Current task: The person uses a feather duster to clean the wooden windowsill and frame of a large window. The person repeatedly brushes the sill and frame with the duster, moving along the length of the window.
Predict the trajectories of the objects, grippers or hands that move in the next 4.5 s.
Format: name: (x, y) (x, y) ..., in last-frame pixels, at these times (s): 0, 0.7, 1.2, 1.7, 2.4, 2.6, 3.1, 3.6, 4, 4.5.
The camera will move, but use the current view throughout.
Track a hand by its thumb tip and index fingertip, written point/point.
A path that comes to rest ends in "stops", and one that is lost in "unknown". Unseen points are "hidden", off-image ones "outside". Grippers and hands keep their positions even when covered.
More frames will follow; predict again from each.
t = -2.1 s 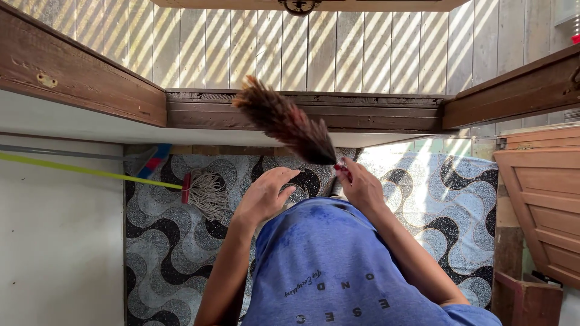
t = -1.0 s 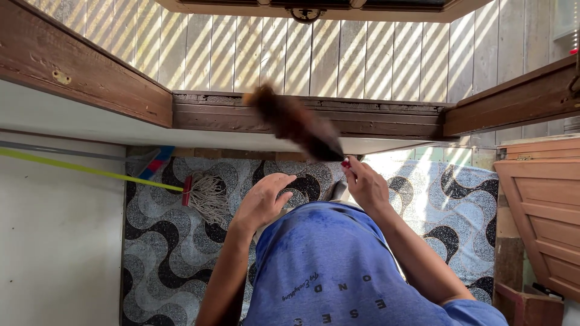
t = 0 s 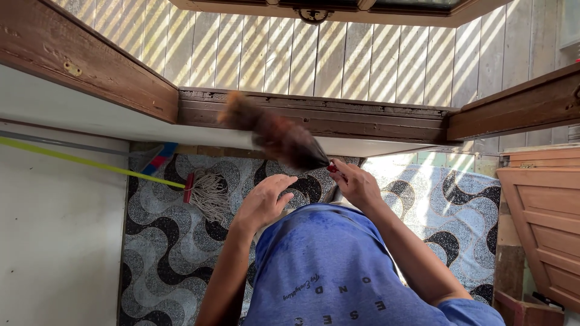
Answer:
brown feather duster with red handle: (284, 137) (271, 121) (236, 121) (241, 110) (324, 133) (345, 132) (426, 158) (420, 143) (376, 145) (371, 136)
left hand: (292, 195)/(296, 180) (287, 196)/(291, 182) (281, 196)/(283, 180) (271, 203)/(272, 186) (296, 196)/(300, 181) (307, 195)/(312, 180) (328, 195)/(337, 183) (308, 198)/(318, 184) (313, 208)/(319, 197) (318, 178)/(319, 160)
right hand: (330, 175)/(333, 160) (315, 160)/(316, 148) (292, 144)/(290, 129) (293, 134)/(294, 119) (361, 181)/(367, 169) (376, 187)/(383, 175) (411, 207)/(421, 201) (397, 203)/(408, 192) (344, 196)/(352, 188) (344, 177)/(347, 171)

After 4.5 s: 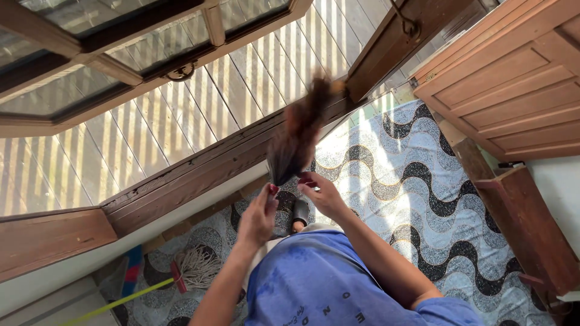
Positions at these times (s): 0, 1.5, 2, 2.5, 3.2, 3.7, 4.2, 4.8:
brown feather duster with red handle: (296, 138) (248, 46) (262, 48) outside outside outside (247, 11) (238, 82)
left hand: (277, 200)/(269, 184) (201, 97)/(206, 76) (223, 103)/(226, 82) (218, 91)/(216, 66) (185, 40)/outside (158, 40)/(131, 2) (185, 113)/(179, 88) (206, 137)/(206, 118)
right hand: (298, 184)/(298, 176) (324, 137)/(322, 132) (337, 143)/(333, 139) (353, 137)/(351, 130) (353, 137)/(351, 131) (351, 139)/(347, 133) (343, 142)/(340, 138) (335, 150)/(333, 144)

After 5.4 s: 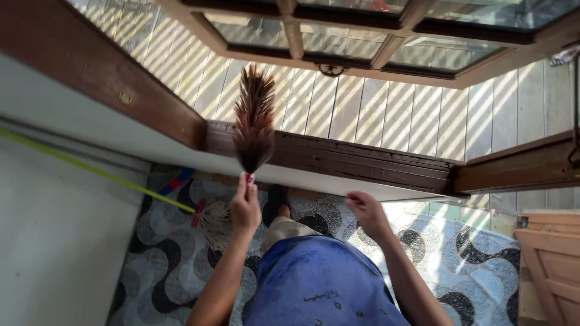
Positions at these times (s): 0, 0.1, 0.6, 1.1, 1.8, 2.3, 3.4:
brown feather duster with red handle: (254, 129) (268, 134) (298, 138) (293, 142) (286, 137) (319, 151) (345, 153)
left hand: (251, 184)/(244, 173) (276, 189)/(268, 178) (297, 201)/(298, 195) (278, 189)/(279, 192) (286, 187)/(285, 189) (299, 182)/(300, 185) (334, 188)/(330, 191)
right hand: (345, 201)/(345, 195) (310, 198)/(309, 191) (337, 182)/(340, 172) (326, 170)/(334, 168) (325, 162)/(331, 162) (360, 186)/(362, 186) (375, 198)/(382, 192)

